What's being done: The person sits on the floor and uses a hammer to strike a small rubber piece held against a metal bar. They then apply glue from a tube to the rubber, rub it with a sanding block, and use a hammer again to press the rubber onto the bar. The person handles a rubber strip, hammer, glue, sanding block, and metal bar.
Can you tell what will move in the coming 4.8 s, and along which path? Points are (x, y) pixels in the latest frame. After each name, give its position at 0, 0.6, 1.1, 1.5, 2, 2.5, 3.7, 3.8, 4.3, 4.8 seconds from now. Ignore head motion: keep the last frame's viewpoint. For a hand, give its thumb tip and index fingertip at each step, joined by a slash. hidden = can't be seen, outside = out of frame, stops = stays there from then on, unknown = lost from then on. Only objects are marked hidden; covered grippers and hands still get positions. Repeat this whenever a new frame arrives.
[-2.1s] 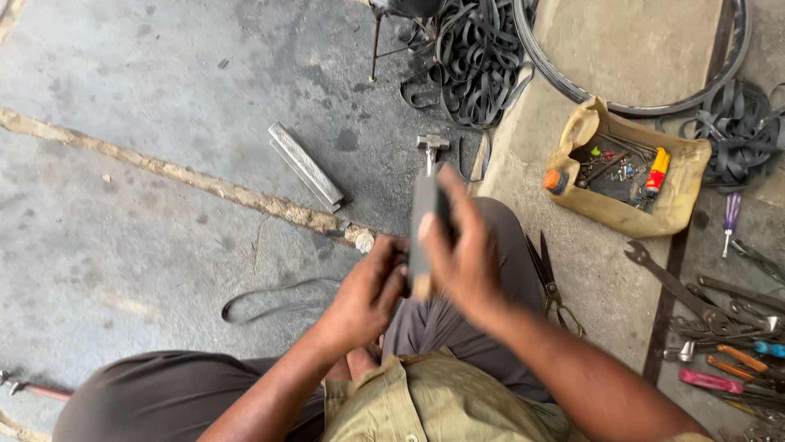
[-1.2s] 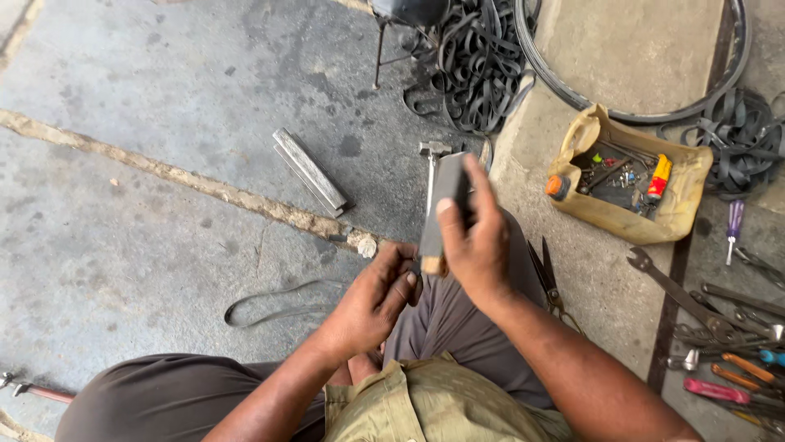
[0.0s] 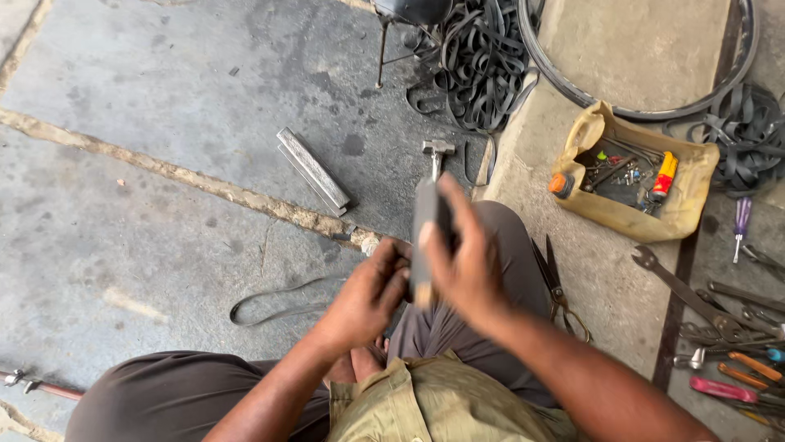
dark grey sanding block: (428, 241) (459, 207) (439, 269) (447, 248) (423, 300) (418, 294) (444, 256) (421, 315) (423, 281) (458, 243)
long black rubber strip: (402, 264) (407, 259) (403, 259) (405, 258) (397, 261) (392, 265) (400, 257) (391, 266) (396, 267) (385, 245)
left hand: (410, 273)/(415, 260) (404, 271)/(410, 258) (400, 272)/(407, 255) (400, 273)/(410, 256) (396, 270)/(406, 255) (401, 273)/(409, 259) (394, 272)/(400, 257) (394, 272)/(403, 260) (405, 276)/(416, 257) (383, 257)/(385, 224)
right hand: (429, 226)/(450, 175) (460, 215)/(491, 169) (441, 254)/(460, 198) (447, 234)/(474, 180) (429, 279)/(447, 224) (418, 283)/(436, 221) (440, 239)/(464, 184) (408, 298)/(424, 228) (422, 277)/(442, 215) (458, 242)/(446, 202)

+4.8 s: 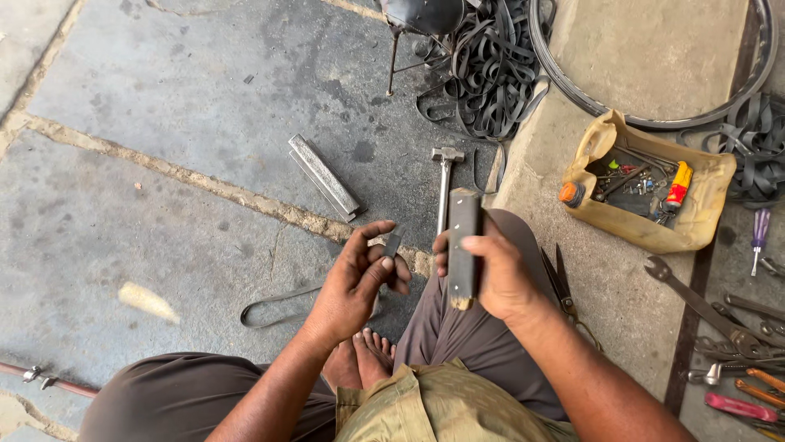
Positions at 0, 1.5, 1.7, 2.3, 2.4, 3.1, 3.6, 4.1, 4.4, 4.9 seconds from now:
dark grey sanding block: (464, 246) (447, 235) (442, 241) (441, 211) (451, 225) (427, 245) (441, 226) (460, 208) (430, 262) (451, 224)
long black rubber strip: (391, 247) (394, 253) (390, 251) (407, 265) (404, 257) (402, 269) (411, 272) (421, 268) (405, 271) (419, 277)
left hand: (389, 258)/(391, 226) (390, 260)/(394, 258) (387, 262)/(394, 254) (407, 276)/(411, 262) (394, 273)/(400, 259) (405, 278)/(410, 265) (413, 282)/(421, 274) (417, 284)/(427, 264) (408, 283)/(420, 263) (418, 289)/(432, 268)
right hand: (464, 245)/(453, 205) (427, 242)/(435, 210) (436, 245)/(446, 194) (442, 195)/(473, 154) (443, 214)/(479, 166) (425, 233)/(444, 186) (435, 206)/(460, 160) (459, 187)/(491, 148) (432, 245)/(449, 197) (445, 214)/(470, 174)

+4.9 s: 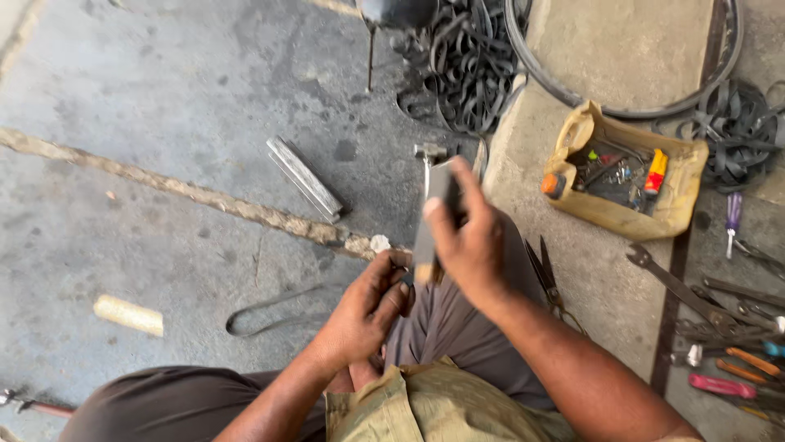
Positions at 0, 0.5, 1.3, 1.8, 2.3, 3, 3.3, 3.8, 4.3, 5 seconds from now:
dark grey sanding block: (435, 221) (451, 207) (444, 223) (455, 212) (455, 229) (437, 242) (421, 322) (416, 300) (419, 264) (517, 223)
long black rubber strip: (406, 276) (411, 265) (414, 276) (410, 273) (403, 263) (408, 274) (391, 271) (391, 274) (397, 274) (338, 245)
left hand: (405, 288)/(418, 266) (405, 280)/(410, 266) (416, 285)/(424, 271) (406, 286)/(416, 267) (399, 276)/(411, 256) (411, 289)/(422, 267) (395, 279)/(402, 267) (398, 281)/(405, 268) (399, 284)/(413, 266) (335, 254)/(338, 234)
right hand: (429, 212)/(452, 170) (444, 195)/(475, 149) (438, 208)/(462, 165) (448, 202)/(476, 156) (453, 217)/(476, 175) (438, 230)/(460, 187) (427, 292)/(438, 238) (415, 285)/(430, 229) (403, 231)/(424, 174) (510, 231)/(532, 188)

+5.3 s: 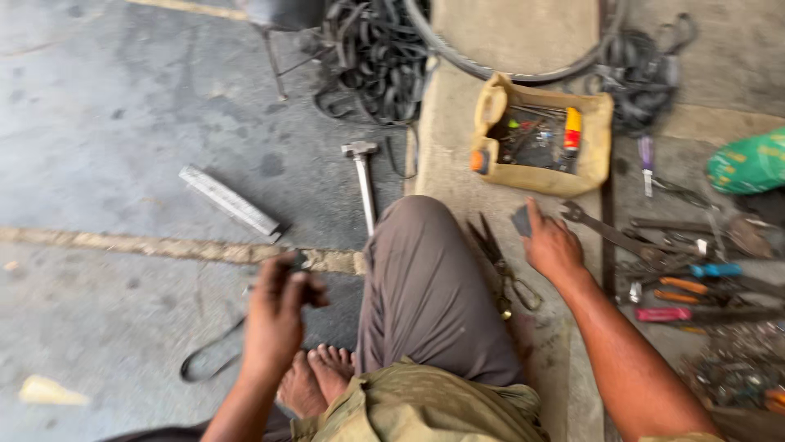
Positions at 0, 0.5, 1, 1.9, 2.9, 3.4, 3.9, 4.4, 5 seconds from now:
dark grey sanding block: (525, 223) (525, 241) stops
long black rubber strip: (298, 264) (324, 271) (333, 279) (351, 258) (352, 257) (338, 246) (339, 279) (337, 289) (332, 253)
yellow and red glue tube: (573, 130) (573, 130) (573, 130) (573, 130) (572, 136) (499, 144) (346, 264) stops
small black glue cap: (564, 167) (564, 167) (564, 167) (564, 167) hidden hidden (356, 262) stops
left hand: (300, 274)/(301, 258) (321, 281)/(316, 242) (331, 279)/(317, 239) (348, 267)/(356, 281) (341, 253)/(356, 259) (336, 251)/(354, 251) (334, 263)/(350, 265) (336, 264)/(353, 266) (330, 257)/(346, 260)
right hand: (524, 236)/(532, 190) (335, 269)/(338, 247) (331, 273)/(334, 274) (491, 172)/(496, 154) (555, 160)/(566, 149) (517, 159)/(521, 160) (353, 271)/(367, 253) (351, 277)/(363, 267) (352, 278)/(353, 255)

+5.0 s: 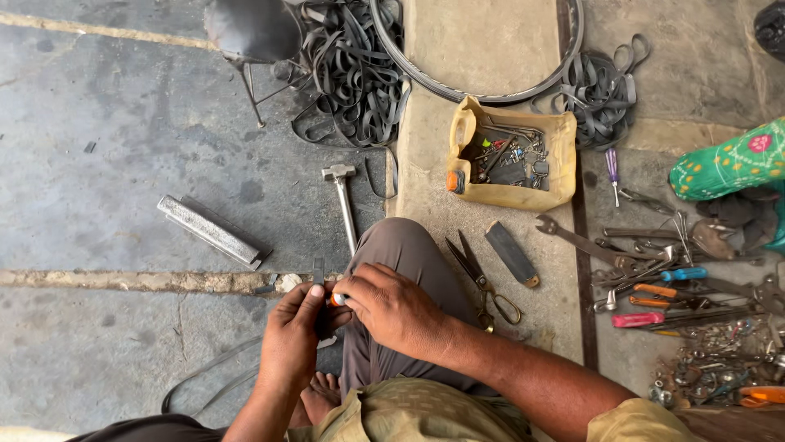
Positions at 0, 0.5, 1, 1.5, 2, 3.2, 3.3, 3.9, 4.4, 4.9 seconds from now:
long black rubber strip: (320, 281) (319, 272) (311, 284) (338, 288) (320, 293) (324, 295) stops
yellow and red glue tube: (335, 300) (331, 300) (334, 309) (343, 300) (353, 261) (325, 256) (323, 257) (319, 262) (339, 239) (349, 226)
small black glue cap: (346, 298) hidden hidden hidden (459, 225) stops
left hand: (318, 286)/(334, 287) (317, 287)/(336, 288) (309, 291)/(330, 293) (333, 301)/(354, 303) (315, 306)/(335, 310) (318, 306)/(327, 292) stops
right hand: (343, 308)/(343, 285) (348, 308)/(340, 299) (482, 245)/(484, 238) (422, 237)/(422, 234) (368, 244)/(359, 248) (339, 249)/(351, 217) (339, 250)/(350, 217) (334, 258)/(349, 221) (352, 228)/(369, 195) (358, 211)/(373, 187)

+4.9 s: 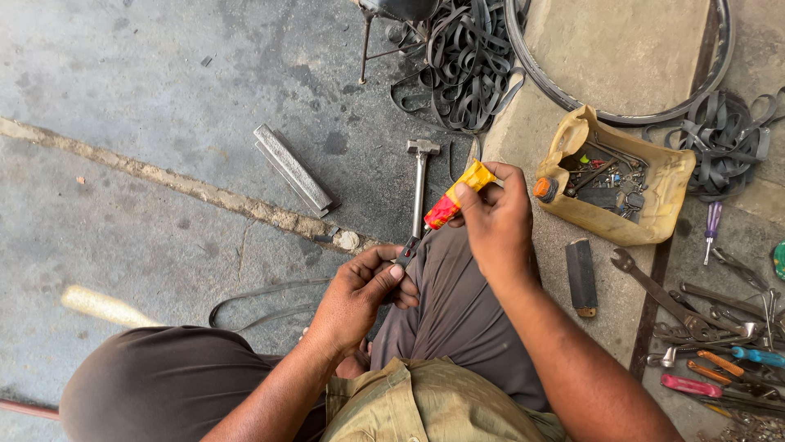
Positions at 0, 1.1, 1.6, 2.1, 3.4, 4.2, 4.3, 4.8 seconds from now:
long black rubber strip: (407, 253) (331, 288) (390, 264) (428, 237) (424, 238) (425, 245) (424, 243) (409, 242)
yellow and red glue tube: (457, 196) (351, 304) (409, 286) (440, 262) (437, 264) (439, 267) (439, 268) (608, 176)
small black glue cap: (549, 228) (549, 228) (517, 244) (466, 269) (464, 268) (585, 225) (598, 220) (659, 198)
left hand: (397, 267)/(406, 257) (330, 304)/(335, 297) (388, 282)/(396, 278) (419, 249)/(426, 250) (417, 249)/(425, 251) (417, 257)/(423, 255) (418, 257)/(423, 256) (402, 255)/(408, 254)
right hand: (462, 185)/(480, 165) (530, 229)/(537, 214) (513, 236)/(519, 225) (465, 273)/(465, 258) (463, 277)/(465, 264) (454, 259)/(458, 240) (458, 263)/(466, 239) (660, 214)/(665, 199)

